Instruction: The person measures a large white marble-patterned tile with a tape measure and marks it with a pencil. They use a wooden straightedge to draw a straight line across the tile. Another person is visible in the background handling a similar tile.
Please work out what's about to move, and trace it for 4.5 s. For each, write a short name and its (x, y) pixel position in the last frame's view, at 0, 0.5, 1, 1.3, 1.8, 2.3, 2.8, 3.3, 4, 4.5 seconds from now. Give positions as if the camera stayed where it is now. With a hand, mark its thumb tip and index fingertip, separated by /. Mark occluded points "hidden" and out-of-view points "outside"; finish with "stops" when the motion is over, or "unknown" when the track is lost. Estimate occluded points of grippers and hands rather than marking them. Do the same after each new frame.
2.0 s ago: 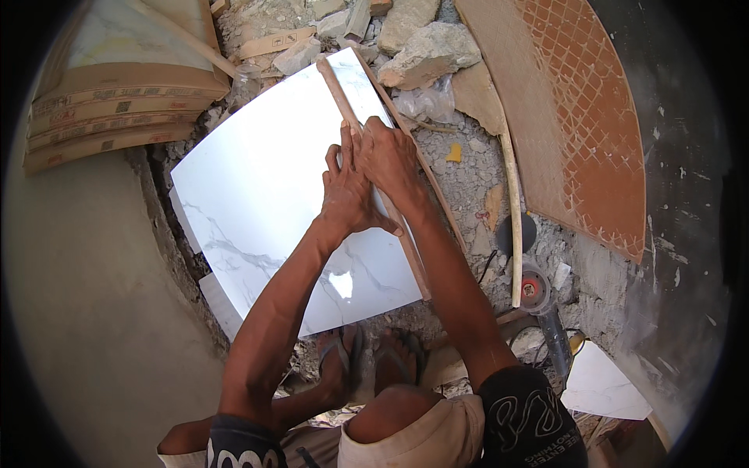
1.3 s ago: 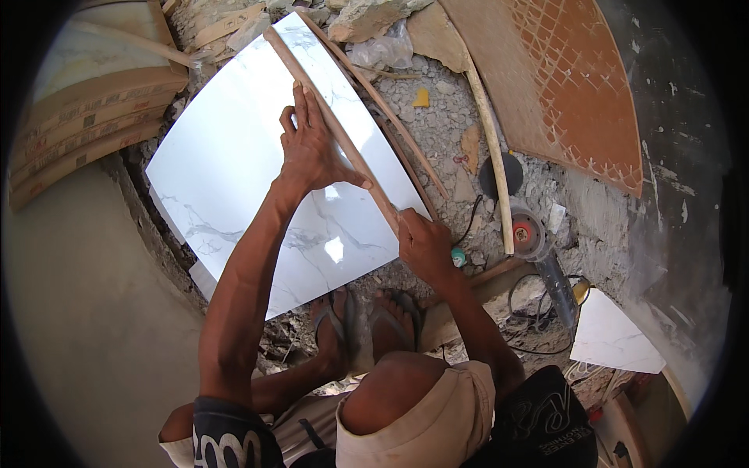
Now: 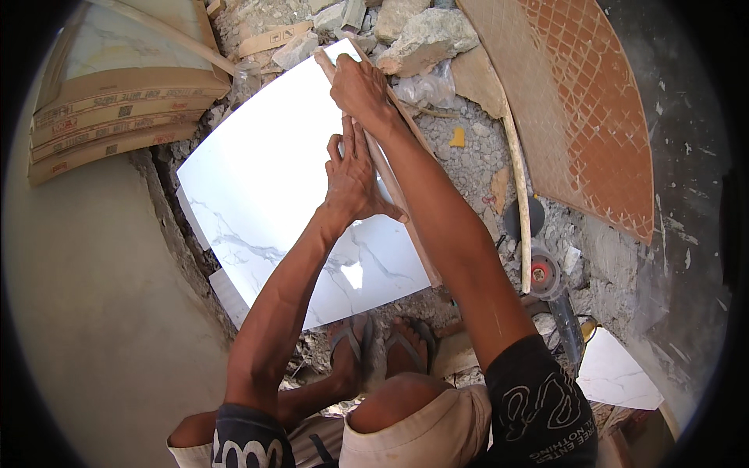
pencil: hidden hidden hidden hidden (442, 282) (440, 280) (425, 242) (434, 266) (444, 285) (441, 285)
right hand: (337, 77)/(342, 73) (331, 68)/(335, 57) (420, 227)/(421, 224) (456, 296)/(458, 297) (446, 292)/(447, 294) (441, 284)/(444, 286) (431, 259)/(433, 261) (437, 274)/(440, 276) (446, 294)/(448, 294) (442, 290)/(445, 292)

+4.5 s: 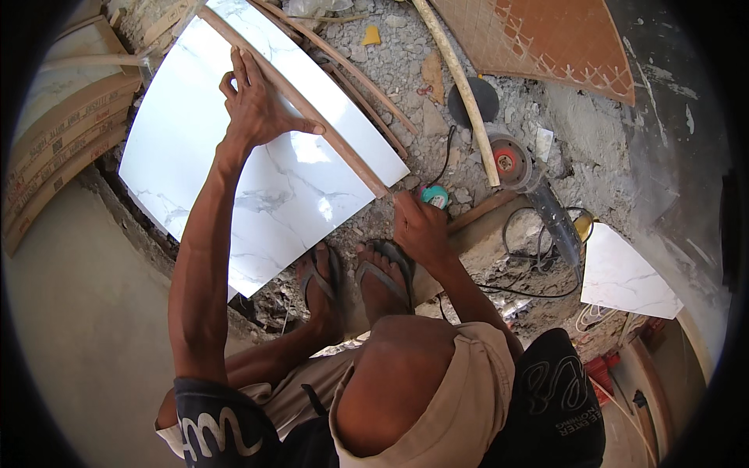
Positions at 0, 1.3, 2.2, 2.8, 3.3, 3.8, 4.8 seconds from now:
wooden straightedge: (298, 101) (316, 48) (336, 60) stops
pencil: (392, 195) hidden (474, 167) (469, 221) (487, 244) (478, 232) (478, 235)
left hand: (315, 132)/(248, 54) (173, 205)/(140, 150) (345, 179)/(363, 138) (341, 140)/(348, 86) (189, 16)/(164, 8) (216, 2)/outside outside
right hand: (395, 201)/(399, 202) (396, 131)/(402, 115) (465, 171)/(469, 152) (463, 222)/(466, 211) (475, 236)/(480, 223) (469, 230)/(473, 216) (467, 231)/(470, 221)

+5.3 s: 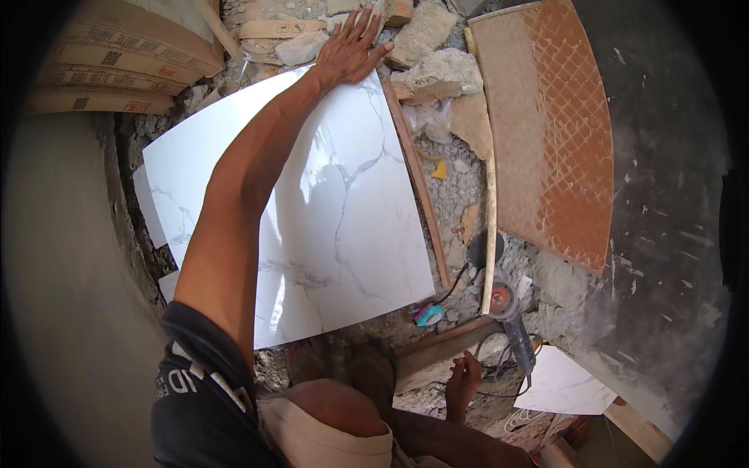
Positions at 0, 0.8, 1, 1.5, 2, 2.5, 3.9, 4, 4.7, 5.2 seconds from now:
pencil: (463, 363) (457, 345) (459, 317) (454, 283) (449, 254) (496, 206) hidden hidden hidden hidden
left hand: (384, 50)/(374, 14) (378, 152)/(358, 108) (383, 286)/(390, 248) (396, 221)/(399, 181) (365, 296)/(371, 279) (273, 272)/(270, 253) (339, 294)/(351, 279) (337, 289)/(352, 273) (370, 362)/(380, 338) (416, 431)/(413, 412)
right hand: (460, 361)/(464, 352) (451, 341)/(455, 330) (457, 318)/(460, 305) (446, 281)/(446, 268) (431, 266)/(444, 242) (457, 220)/(475, 196) (500, 354)/(526, 340) (499, 357)/(526, 345) (449, 463)/(451, 451) outside

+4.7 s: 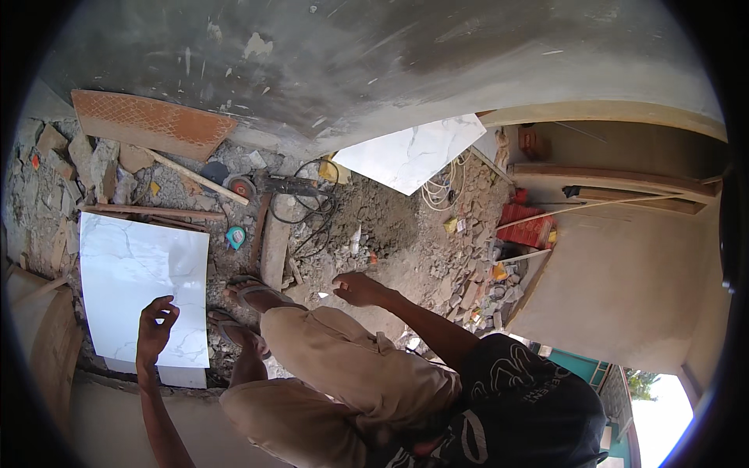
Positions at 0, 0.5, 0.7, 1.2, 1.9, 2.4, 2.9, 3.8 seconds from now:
left hand: (176, 311)/(172, 299) (269, 304)/(261, 295) (302, 324)/(293, 320) (351, 392)/(348, 393) (483, 218)/(479, 216) (483, 169)/(478, 172) (495, 146)/(488, 150) (476, 116)/(472, 117)
right hand: (335, 293)/(334, 284) (409, 309)/(407, 304) (432, 308)/(430, 306) (483, 305)/(482, 305) (511, 253)/(508, 253) (492, 184)/(489, 185) (456, 120)/(452, 118) (472, 123)/(469, 131)

